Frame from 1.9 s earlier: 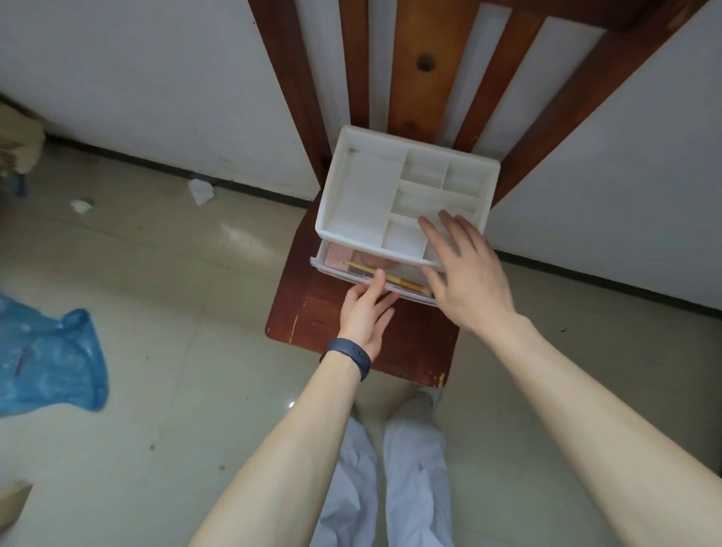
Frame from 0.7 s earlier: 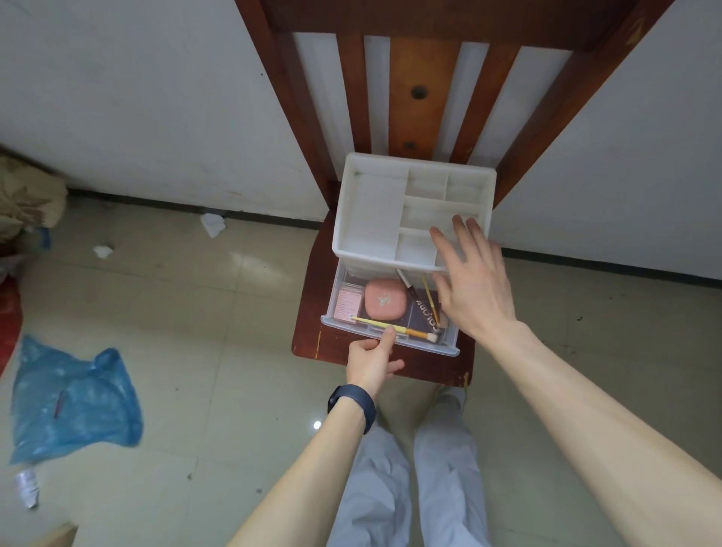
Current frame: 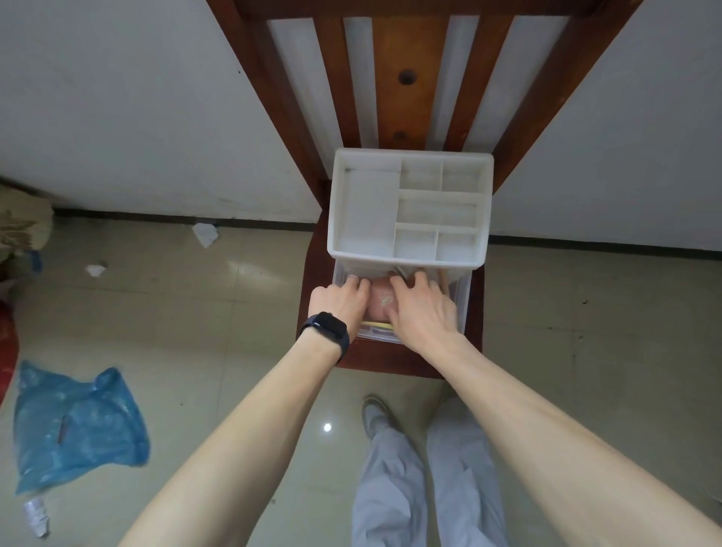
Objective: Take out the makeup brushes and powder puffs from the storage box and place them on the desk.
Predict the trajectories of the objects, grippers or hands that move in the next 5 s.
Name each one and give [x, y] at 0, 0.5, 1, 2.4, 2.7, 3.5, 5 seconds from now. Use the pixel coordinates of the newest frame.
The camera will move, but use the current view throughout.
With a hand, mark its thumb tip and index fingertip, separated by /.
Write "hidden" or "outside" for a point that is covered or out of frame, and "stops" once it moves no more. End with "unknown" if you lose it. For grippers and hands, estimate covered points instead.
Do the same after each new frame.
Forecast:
rounded pink powder puff case: [384, 299] [390, 299] [469, 379] hidden hidden hidden hidden
left hand: [349, 295]/[360, 281] [350, 299]/[351, 290] [363, 298]/[344, 289] unknown
right hand: [389, 304]/[395, 275] [391, 311]/[398, 285] [435, 340]/[442, 314] unknown

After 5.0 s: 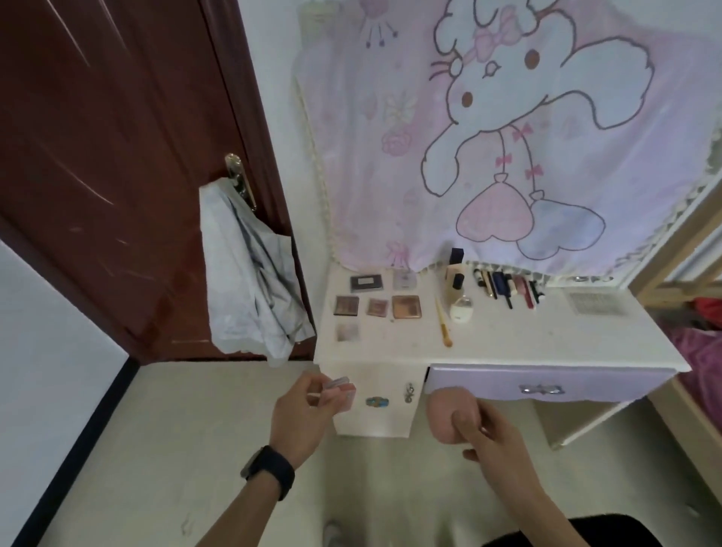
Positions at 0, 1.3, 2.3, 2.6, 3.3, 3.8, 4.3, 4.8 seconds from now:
rounded pink powder puff case: [452, 414] [416, 338] [418, 337] [418, 337] [418, 337] [418, 337] [418, 337] hidden
small pink blush compact: [340, 398] hidden [383, 334] [384, 333] [385, 333] [394, 333] [394, 333] hidden
small clear square case: [336, 386] [379, 323] [358, 329] [359, 332] [361, 332] hidden hidden hidden
left hand: [345, 393]/[332, 389] [384, 325]/[381, 320] [348, 343]/[352, 321] [349, 345]/[354, 325] [349, 346]/[355, 325] [389, 321]/[400, 307] [614, 440]/[669, 445] unknown
right hand: [456, 416]/[459, 402] [418, 328]/[430, 326] [390, 361]/[387, 335] [396, 362]/[387, 335] [392, 358]/[389, 334] [441, 346]/[441, 333] outside unknown

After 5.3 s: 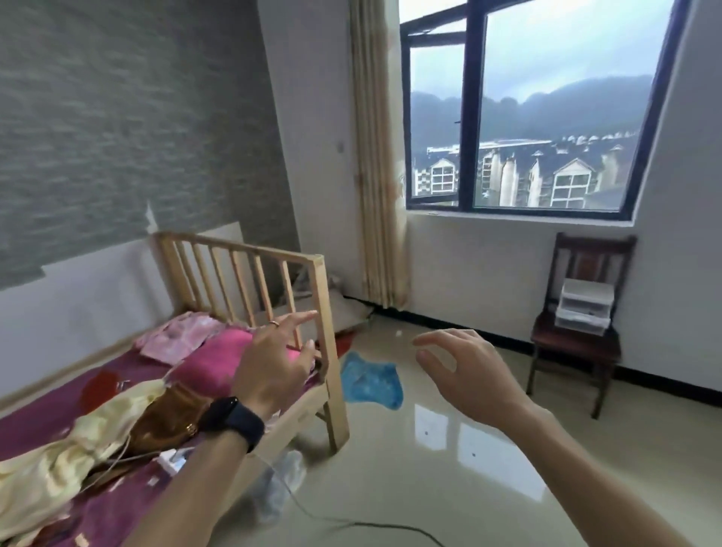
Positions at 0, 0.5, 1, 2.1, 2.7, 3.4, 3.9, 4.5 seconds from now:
yellow makeup brush with fluffy tip: hidden hidden hidden [579, 317] [579, 317] [579, 322] [579, 304] [560, 255]
dark brown cosmetic pen with silver cap: hidden hidden hidden [592, 312] [592, 312] [585, 313] [582, 300] [586, 248]
slim beige cosmetic stick: hidden hidden hidden hidden [600, 291] [588, 310] [588, 298] [591, 250]
left hand: [311, 342]/[313, 312] [406, 251]/[411, 234] [501, 219]/[507, 207] [571, 250]/[575, 248] [574, 295]/[573, 297] [565, 313]/[570, 316] [561, 295]/[566, 298] [557, 260]/[558, 260]
right hand: [421, 352]/[411, 344] [469, 262]/[464, 257] [549, 225]/[545, 221] [609, 256]/[607, 256] [601, 295]/[602, 298] [589, 317]/[595, 317] [593, 303]/[592, 303] [586, 253]/[586, 255]

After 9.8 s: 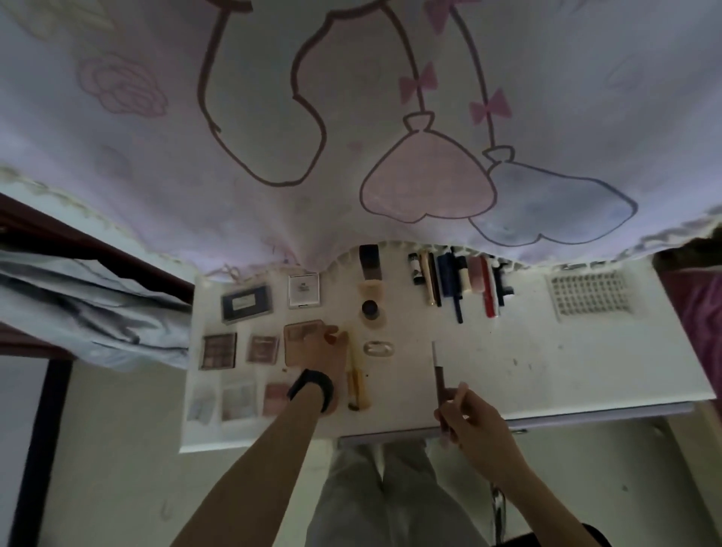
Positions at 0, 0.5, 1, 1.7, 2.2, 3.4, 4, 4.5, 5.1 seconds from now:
yellow makeup brush with fluffy tip: [353, 372] [355, 338] [355, 338] [355, 338] [355, 338] hidden hidden hidden hidden
dark brown cosmetic pen with silver cap: [439, 383] [442, 362] hidden hidden hidden [401, 298] [401, 298] hidden hidden
slim beige cosmetic stick: [458, 401] [463, 381] [515, 353] [508, 279] hidden [505, 293] [505, 293] hidden hidden
left hand: [342, 331]/[342, 331] [447, 334]/[445, 337] [420, 294]/[413, 284] [434, 293]/[420, 261] [443, 305]/[434, 266] [466, 337]/[481, 308] outside unknown
right hand: [447, 405]/[440, 411] [450, 380]/[441, 373] [507, 342]/[498, 351] [507, 302]/[507, 279] [490, 303]/[497, 270] [520, 377]/[517, 358] outside unknown

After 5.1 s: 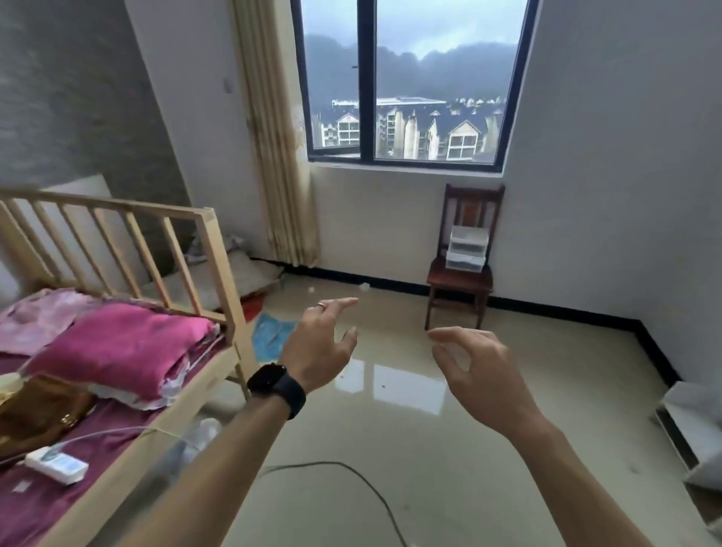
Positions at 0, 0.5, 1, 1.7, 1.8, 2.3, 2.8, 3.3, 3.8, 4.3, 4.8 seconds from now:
thin yellow makeup brush: hidden hidden hidden [468, 253] [468, 253] [468, 253] [467, 250] [462, 254] [494, 245] [488, 280] [484, 282]
left hand: [354, 328]/[354, 295] [385, 256]/[389, 239] [447, 240]/[450, 232] [452, 228]/[453, 225] [453, 227]/[454, 224] [454, 225]/[455, 223] [455, 240]/[454, 231] [452, 245]/[454, 236] [465, 245]/[468, 235] [475, 249]/[476, 241] [474, 250]/[476, 240]
right hand: [437, 347]/[426, 334] [438, 276]/[434, 268] [488, 243]/[484, 237] [485, 220]/[482, 219] [484, 218]/[481, 217] [476, 228]/[474, 229] [469, 249]/[471, 252] [469, 253]/[467, 253] [494, 245]/[493, 244] [488, 278]/[488, 279] [482, 280]/[486, 283]

